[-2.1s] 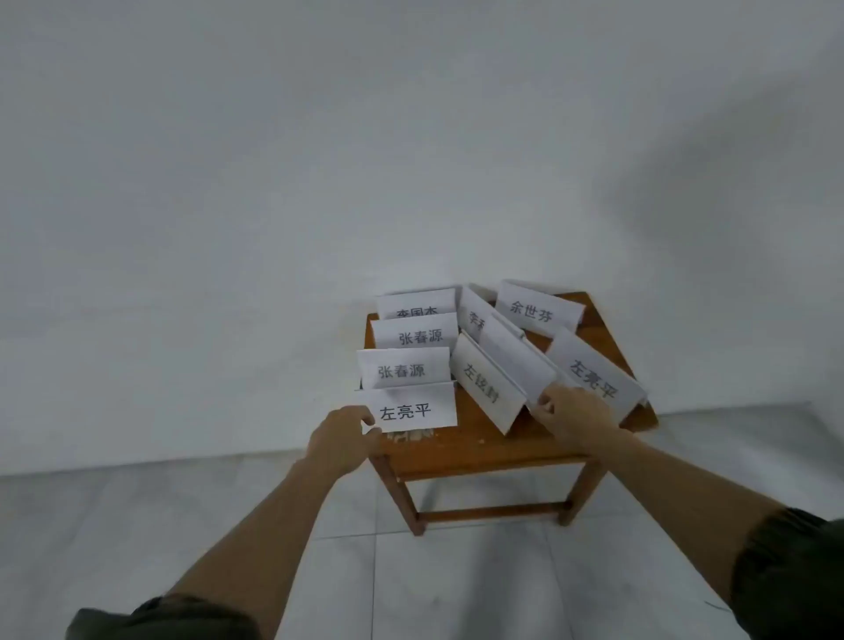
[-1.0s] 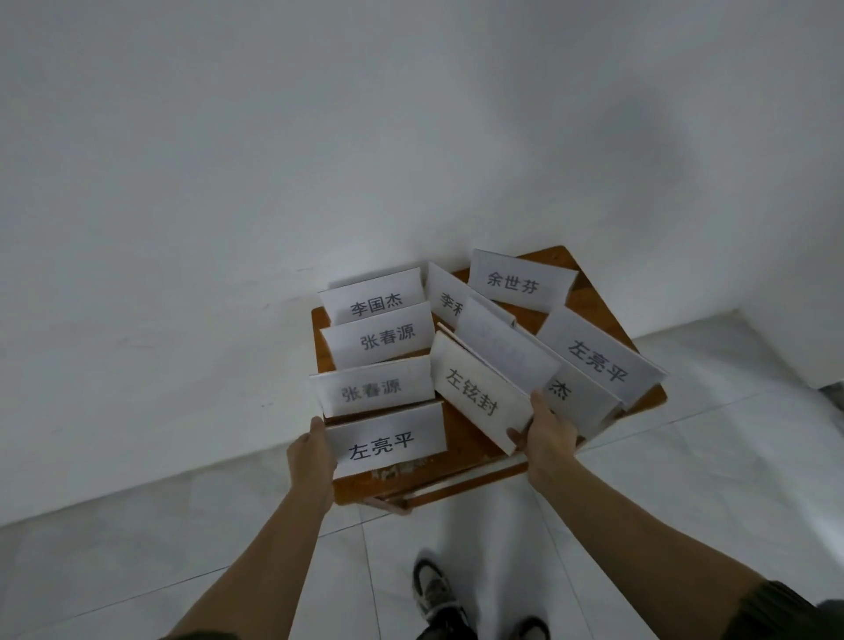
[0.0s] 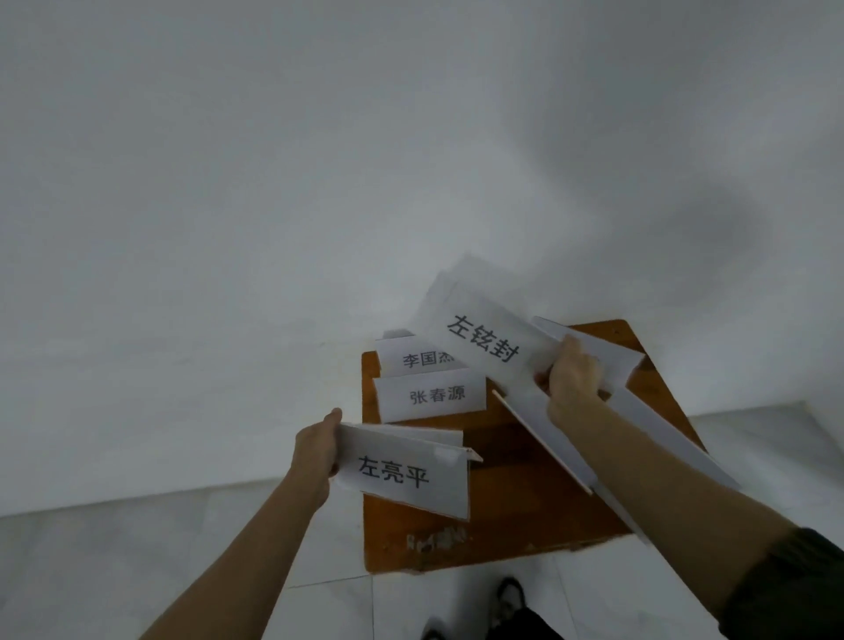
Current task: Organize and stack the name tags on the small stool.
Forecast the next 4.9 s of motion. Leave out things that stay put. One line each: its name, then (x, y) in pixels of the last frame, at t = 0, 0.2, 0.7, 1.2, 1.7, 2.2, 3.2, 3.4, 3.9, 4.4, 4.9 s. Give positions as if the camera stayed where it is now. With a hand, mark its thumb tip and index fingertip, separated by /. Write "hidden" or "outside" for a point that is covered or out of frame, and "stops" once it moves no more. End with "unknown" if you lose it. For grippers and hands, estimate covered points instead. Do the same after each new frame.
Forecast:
name tag 左亮平: (402, 472) (403, 445) (383, 382) (407, 305) (433, 307) (428, 318) (440, 348) (440, 348) (440, 348) hidden hidden
name tag 左铉封: (483, 337) (451, 318) (426, 344) (451, 352) hidden hidden hidden hidden hidden hidden hidden
name tag 张春源: (422, 434) (422, 434) (422, 434) (422, 434) (422, 434) (422, 434) (406, 464) (398, 482) (384, 340) (427, 339) (425, 342)
name tag 左铉封: (547, 435) (547, 435) (547, 435) (547, 435) (547, 435) (547, 435) (522, 456) (522, 455) (511, 454) (497, 463) (498, 389)
left hand: (336, 412)/(335, 425) (330, 392)/(329, 404) (306, 369)/(302, 384) (339, 304)/(343, 315) (385, 309)/(384, 329) (389, 323)/(385, 344) (346, 444)/(349, 457) (334, 464)/(333, 477) (315, 333)/(321, 347) (379, 311)/(377, 327) (377, 331)/(380, 342)
right hand: (566, 340)/(548, 355) (522, 287)/(510, 314) (469, 303)/(470, 328) (495, 300)/(499, 329) (499, 318)/(504, 338) (479, 331)/(475, 336) (578, 475)/(569, 503) (572, 477)/(566, 482) (566, 470)/(565, 474) (554, 427)/(553, 441) (569, 339)/(559, 357)

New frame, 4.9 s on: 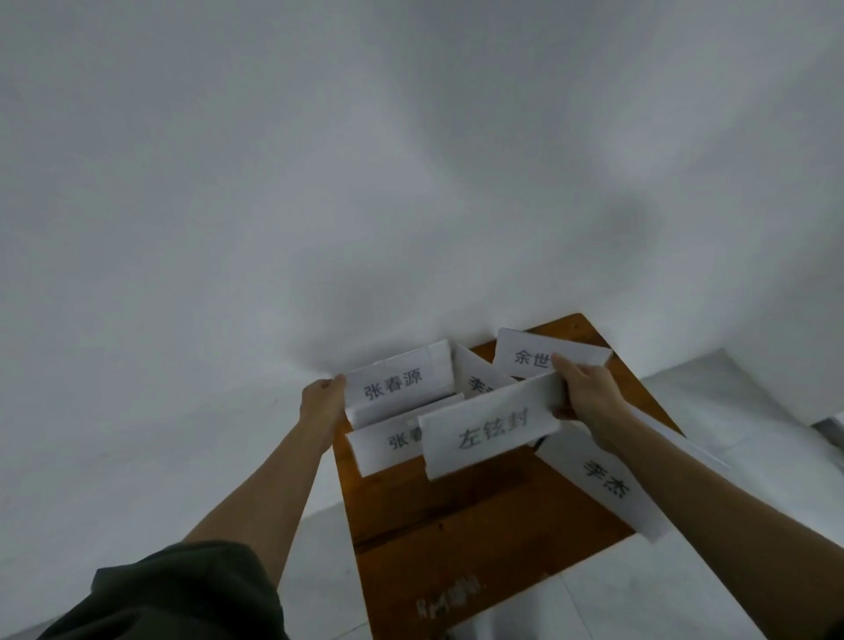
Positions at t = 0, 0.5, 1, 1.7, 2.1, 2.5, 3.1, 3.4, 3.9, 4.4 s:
name tag 张春源: (398, 381) (399, 399) hidden hidden hidden hidden hidden hidden hidden hidden
name tag 左铉封: (492, 426) (395, 361) (393, 377) (412, 390) (412, 390) (412, 390) (412, 390) (412, 390) hidden hidden
name tag 张春源: (389, 442) (389, 442) (389, 442) (412, 436) (442, 462) (471, 505) (417, 402) (396, 357) (387, 375) hidden
name tag 李杰: (605, 479) (605, 479) (605, 479) (605, 479) (605, 479) (605, 475) (611, 427) (561, 401) (490, 347) (392, 359)
left hand: (342, 379)/(348, 392) (309, 366)/(342, 382) (328, 376)/(333, 395) (360, 427)/(363, 444) (389, 467)/(385, 476) (415, 529)/(414, 535) (338, 423)/(350, 426) (322, 353)/(330, 361) (337, 356)/(338, 379) (331, 381)/(336, 372)
right hand: (553, 358)/(545, 377) (451, 305)/(446, 331) (440, 328)/(450, 339) (688, 422)/(698, 447) (692, 463)/(721, 466) (670, 497)/(666, 503) (703, 400)/(695, 405) (638, 361)/(631, 362) (556, 306)/(551, 310) (437, 307)/(434, 309)

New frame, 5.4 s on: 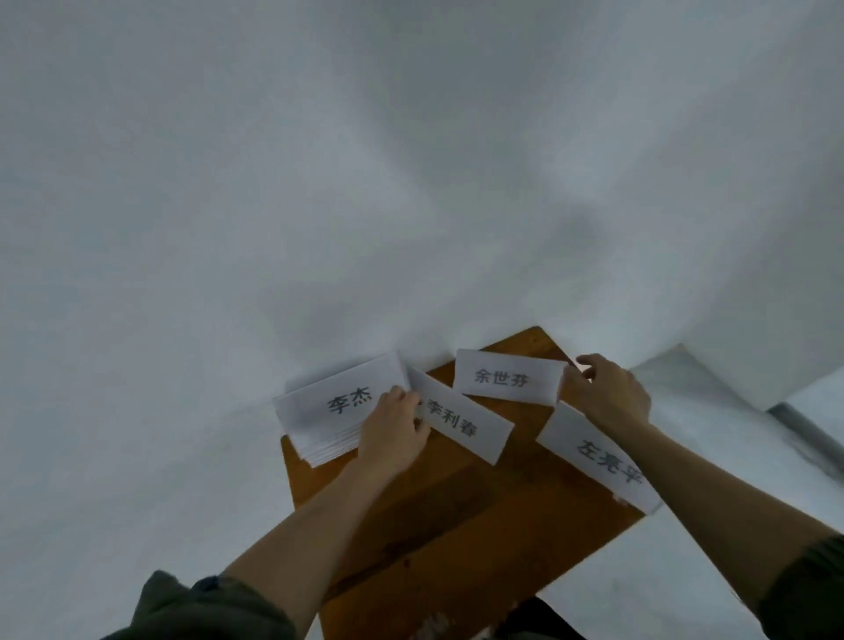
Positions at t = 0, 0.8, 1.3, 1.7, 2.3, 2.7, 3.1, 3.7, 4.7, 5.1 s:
name tag 左亮平: (600, 458) (619, 460) (620, 453) (597, 399) (363, 369) (348, 393) (370, 397) hidden hidden hidden
name tag 李利春: (459, 418) (498, 457) (497, 466) (475, 475) (361, 506) (309, 479) (342, 371) (358, 383) (345, 391) (345, 391)
name tag 余世芬: (509, 377) (509, 377) (509, 377) (509, 377) (509, 377) (509, 377) (509, 377) (511, 372) (511, 377) (517, 356)
left hand: (426, 411)/(423, 399) (527, 436)/(517, 433) (461, 439)/(444, 443) (423, 449)/(437, 461) (270, 490)/(289, 497) (196, 479)/(215, 479) (244, 382)/(260, 382) (288, 373)/(277, 386) (488, 483)/(448, 464) (490, 490)/(451, 467)
right hand: (568, 363)/(577, 359) (684, 460)/(683, 448) (676, 424)/(674, 426) (649, 353)/(645, 362) (402, 311)/(404, 322) (374, 341)/(391, 339) (436, 336)/(453, 343) (490, 365)/(497, 376) (558, 350)/(557, 358) (568, 337)/(564, 343)

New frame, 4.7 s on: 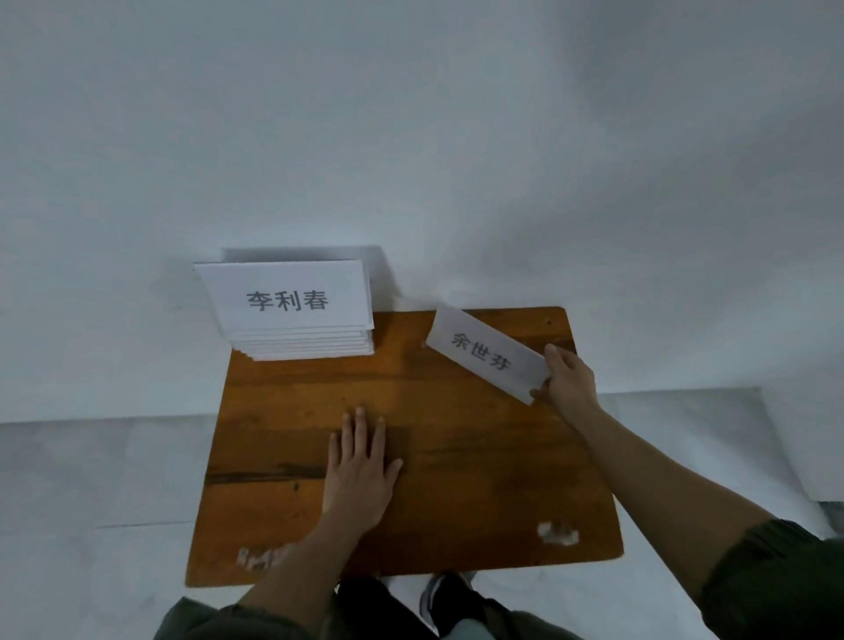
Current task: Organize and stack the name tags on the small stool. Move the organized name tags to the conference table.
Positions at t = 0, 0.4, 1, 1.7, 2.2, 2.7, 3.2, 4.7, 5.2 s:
name tag 余世芬: (487, 354) (499, 334) (341, 276) (280, 296) (282, 302) (280, 305) (234, 360) hidden hidden
left hand: (400, 455)/(376, 417) (400, 462)/(376, 421) (311, 391)/(316, 386) (168, 277)/(184, 283) (218, 276)/(250, 293) (217, 281)/(248, 295) (121, 365)/(187, 363) unknown
right hand: (549, 346)/(548, 353) (568, 335)/(558, 342) (425, 225)/(408, 240) (375, 235)/(391, 259) (339, 274)/(321, 285) (349, 262)/(311, 292) (307, 277)/(271, 335) unknown

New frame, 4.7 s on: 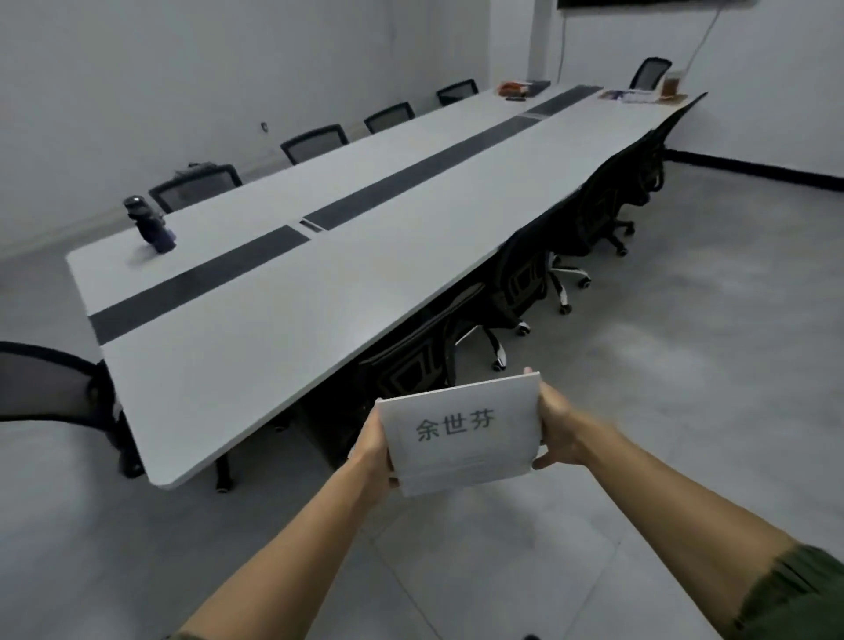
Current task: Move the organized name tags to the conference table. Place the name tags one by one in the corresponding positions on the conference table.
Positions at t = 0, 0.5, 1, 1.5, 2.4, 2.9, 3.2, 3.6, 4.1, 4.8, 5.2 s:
name tag 余世芬: (460, 425) (290, 357) (236, 319) (261, 291) (255, 273) (250, 264) (207, 239) (101, 301) (33, 351) (35, 308) (57, 306)
left hand: (397, 401)/(420, 430) (228, 362)/(254, 367) (183, 322)/(203, 326) (208, 286)/(235, 290) (207, 276)/(217, 276) (206, 275)/(213, 276) (161, 285)/(167, 287) (8, 353)/(14, 355) outside outside outside
right hand: (525, 366)/(498, 411) (319, 308)/(326, 336) (259, 278)/(262, 307) (286, 253)/(281, 276) (242, 260)/(250, 262) (245, 259)/(247, 260) (203, 233)/(202, 234) (88, 299)/(95, 299) (14, 349)/(28, 350) (22, 305)/(31, 306) (46, 302)/(61, 305)

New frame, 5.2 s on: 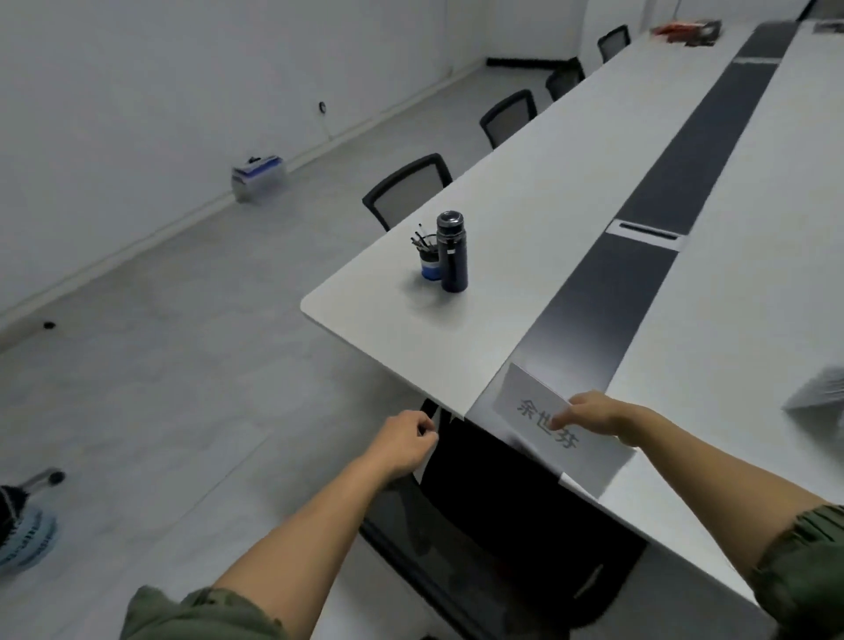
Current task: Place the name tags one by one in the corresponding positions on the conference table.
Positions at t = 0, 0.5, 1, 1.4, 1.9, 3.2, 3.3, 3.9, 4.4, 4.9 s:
name tag 李利春: (820, 388) (820, 388) (820, 388) (820, 388) (820, 388) (820, 388) (820, 388) (820, 388) (820, 388) outside
name tag 余世芬: (559, 429) (625, 406) (609, 335) (608, 318) (601, 304) stops
left hand: (435, 433)/(434, 430) (482, 395)/(479, 396) (511, 352)/(499, 337) (513, 361)/(498, 344) (513, 355)/(498, 344) (557, 424)/(555, 416) (577, 427)/(574, 416) outside/(821, 430) outside outside
right hand: (552, 426)/(558, 425) (615, 402)/(625, 408) (602, 330)/(615, 335) (599, 313)/(610, 312) (620, 310)/(615, 294) (717, 481)/(741, 470) (744, 502)/(770, 494) outside outside outside

